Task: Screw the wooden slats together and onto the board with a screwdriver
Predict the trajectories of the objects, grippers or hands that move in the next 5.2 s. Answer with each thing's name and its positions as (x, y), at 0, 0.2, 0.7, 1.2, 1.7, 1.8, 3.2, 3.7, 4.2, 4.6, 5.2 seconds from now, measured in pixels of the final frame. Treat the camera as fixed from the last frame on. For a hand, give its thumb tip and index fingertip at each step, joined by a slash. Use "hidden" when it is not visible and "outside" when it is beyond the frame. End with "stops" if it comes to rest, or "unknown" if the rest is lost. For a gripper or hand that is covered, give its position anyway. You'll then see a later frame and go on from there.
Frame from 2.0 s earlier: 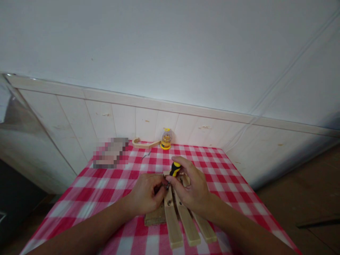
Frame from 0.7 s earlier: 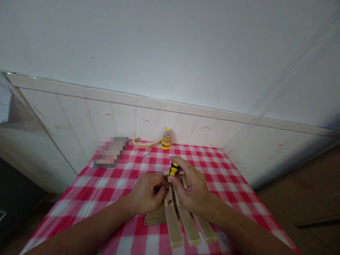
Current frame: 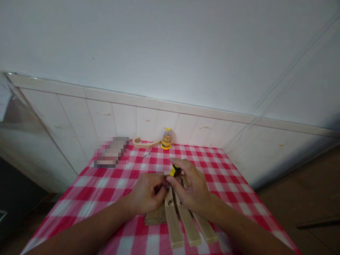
yellow and black screwdriver: (174, 172) (173, 173) (174, 172) (173, 173) (174, 171) (174, 171) (184, 181) (182, 186) (178, 192) stops
left hand: (164, 186)/(163, 193) (163, 186)/(163, 193) (162, 187)/(164, 194) (163, 185)/(164, 192) (163, 186)/(164, 192) (163, 186)/(163, 193) (165, 201)/(170, 200) (167, 199)/(171, 205) (166, 199)/(169, 207) stops
right hand: (172, 176)/(171, 160) (175, 176)/(169, 162) (174, 175)/(170, 161) (173, 177)/(170, 161) (171, 175)/(171, 160) (170, 175)/(171, 160) (181, 182)/(185, 164) (180, 190)/(182, 171) (183, 192)/(177, 179) (180, 190)/(176, 177) (179, 193)/(181, 181)

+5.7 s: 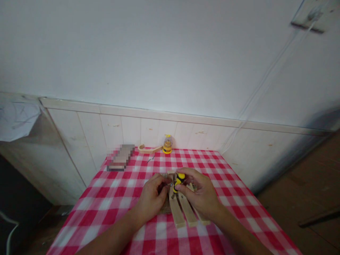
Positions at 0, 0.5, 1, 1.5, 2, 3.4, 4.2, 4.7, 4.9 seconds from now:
yellow and black screwdriver: (178, 183) (183, 170) (180, 171) (180, 173) (179, 173) (177, 173) (177, 172) (182, 178) (182, 179)
left hand: (167, 185)/(171, 185) (168, 185)/(174, 185) (169, 185)/(173, 187) (169, 185)/(174, 187) (168, 185)/(173, 187) (167, 184)/(171, 187) (166, 184)/(171, 188) (169, 191)/(174, 195) (170, 193)/(174, 197)
right hand: (177, 185)/(176, 171) (183, 171)/(187, 157) (179, 174)/(181, 160) (181, 174)/(178, 163) (180, 174)/(177, 162) (179, 174)/(176, 162) (177, 175)/(175, 162) (182, 181)/(182, 167) (181, 181)/(182, 167)

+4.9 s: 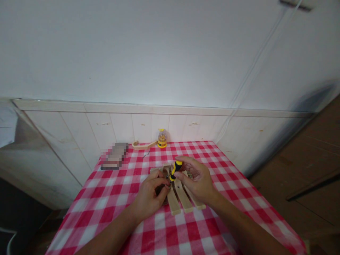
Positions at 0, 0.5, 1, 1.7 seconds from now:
yellow and black screwdriver: (175, 171) (173, 173) (173, 173) (178, 162)
left hand: (166, 185)/(171, 188) (167, 184)/(170, 190) (167, 185)/(170, 190) (165, 175)/(170, 178)
right hand: (175, 172)/(175, 159) (175, 174)/(172, 162) (172, 175)/(172, 162) (177, 163)/(181, 151)

